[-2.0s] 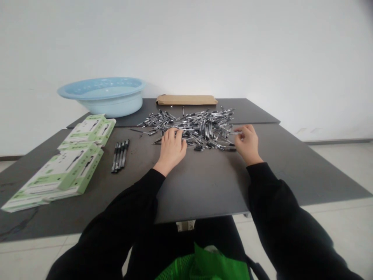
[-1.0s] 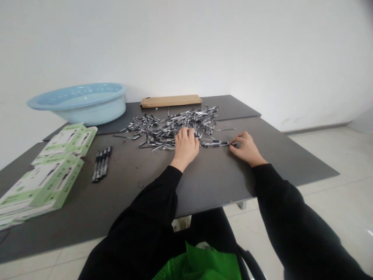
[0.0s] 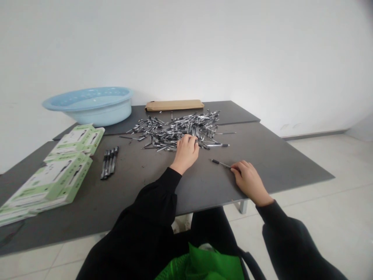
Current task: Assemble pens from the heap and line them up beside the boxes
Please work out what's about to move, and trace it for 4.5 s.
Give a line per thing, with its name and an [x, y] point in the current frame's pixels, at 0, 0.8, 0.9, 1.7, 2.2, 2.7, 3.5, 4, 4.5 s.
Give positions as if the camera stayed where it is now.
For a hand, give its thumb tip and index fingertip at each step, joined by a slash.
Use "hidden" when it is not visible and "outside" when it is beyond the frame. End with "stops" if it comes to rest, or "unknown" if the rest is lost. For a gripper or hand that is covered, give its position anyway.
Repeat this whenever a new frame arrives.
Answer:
clear pen barrel with black grip: [224, 165] [179, 147] [167, 142] [143, 138] [145, 140] [146, 140] [144, 140] [148, 152] [150, 149]
thin ink refill: hidden hidden hidden hidden hidden [165, 151] [164, 152] [167, 141] [168, 140]
left hand: [196, 144]/[198, 140] [157, 144]/[161, 141] [156, 141]/[160, 141] [148, 133]/[154, 139] [151, 134]/[155, 141] [150, 135]/[155, 140] [143, 132]/[147, 137] [162, 139]/[160, 146] [166, 141]/[161, 151]
right hand: [234, 169]/[231, 172] [188, 149]/[185, 151] [178, 145]/[177, 147] [172, 143]/[167, 144] [170, 147]/[169, 148] [169, 148]/[169, 150] [167, 142]/[168, 143] [171, 140]/[167, 138] [170, 140]/[167, 134]

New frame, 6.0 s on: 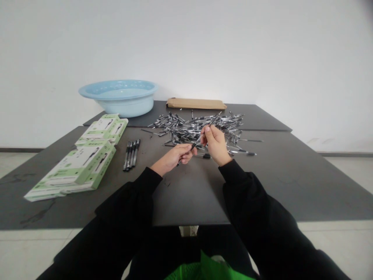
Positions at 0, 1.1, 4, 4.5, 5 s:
clear pen barrel with black grip: [186, 155] [139, 128] [131, 154] [172, 140] [193, 149]
left hand: [195, 146]/[196, 155] [139, 119]/[144, 122] [130, 143]/[141, 154] [177, 127]/[182, 135] [201, 140]/[203, 148]
right hand: [206, 127]/[202, 135] [202, 134]/[199, 136] [187, 104]/[181, 106] [215, 127]/[213, 128] [220, 128]/[217, 129]

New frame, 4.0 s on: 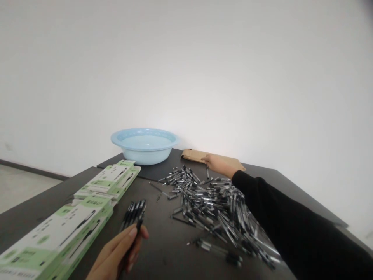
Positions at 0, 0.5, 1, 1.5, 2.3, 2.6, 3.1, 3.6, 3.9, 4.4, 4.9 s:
clear pen barrel with black grip: [133, 240] [196, 237] [220, 250] [229, 262] [231, 256] [232, 264] [232, 265] [235, 258] [234, 271] [235, 265] [233, 262]
small silver pen tip: hidden [245, 208] [255, 216] [254, 231] [246, 241] [247, 247] [248, 243] [249, 242] [250, 246] [253, 241] [253, 241]
left hand: [138, 224]/[146, 237] [206, 218]/[208, 227] [234, 238]/[234, 249] [244, 256]/[243, 272] [243, 254]/[241, 267] [243, 250]/[243, 267] [243, 250]/[241, 266] [248, 255]/[238, 264] [237, 236]/[247, 266] [240, 241]/[245, 261] [232, 233]/[241, 258]
right hand: [207, 162]/[201, 163] [248, 211]/[244, 210] [258, 219]/[251, 213] [258, 235]/[250, 227] [250, 245]/[241, 235] [252, 248]/[241, 242] [250, 249]/[237, 242] [254, 245]/[242, 237] [253, 247]/[244, 244] [257, 242]/[247, 237] [256, 243]/[247, 238]

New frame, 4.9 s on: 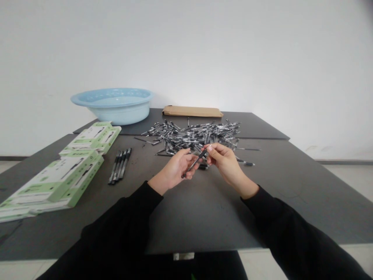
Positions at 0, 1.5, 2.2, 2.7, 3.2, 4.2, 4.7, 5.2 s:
left hand: [195, 149]/[201, 162] [200, 157]/[201, 166] [203, 159]/[201, 165] [201, 155]/[202, 164] [200, 156]/[201, 162] [203, 159]/[200, 164] [200, 156]/[198, 161] [203, 159]/[203, 166]

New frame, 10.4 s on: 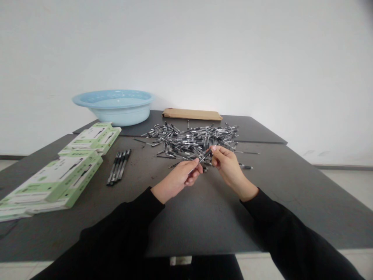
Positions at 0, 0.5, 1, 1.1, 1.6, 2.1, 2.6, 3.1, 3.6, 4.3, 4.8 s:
left hand: [201, 159]/[201, 173] [202, 160]/[203, 168] [202, 163]/[198, 166] [202, 164]/[196, 165] [203, 161]/[197, 169] [203, 162]/[203, 169] stops

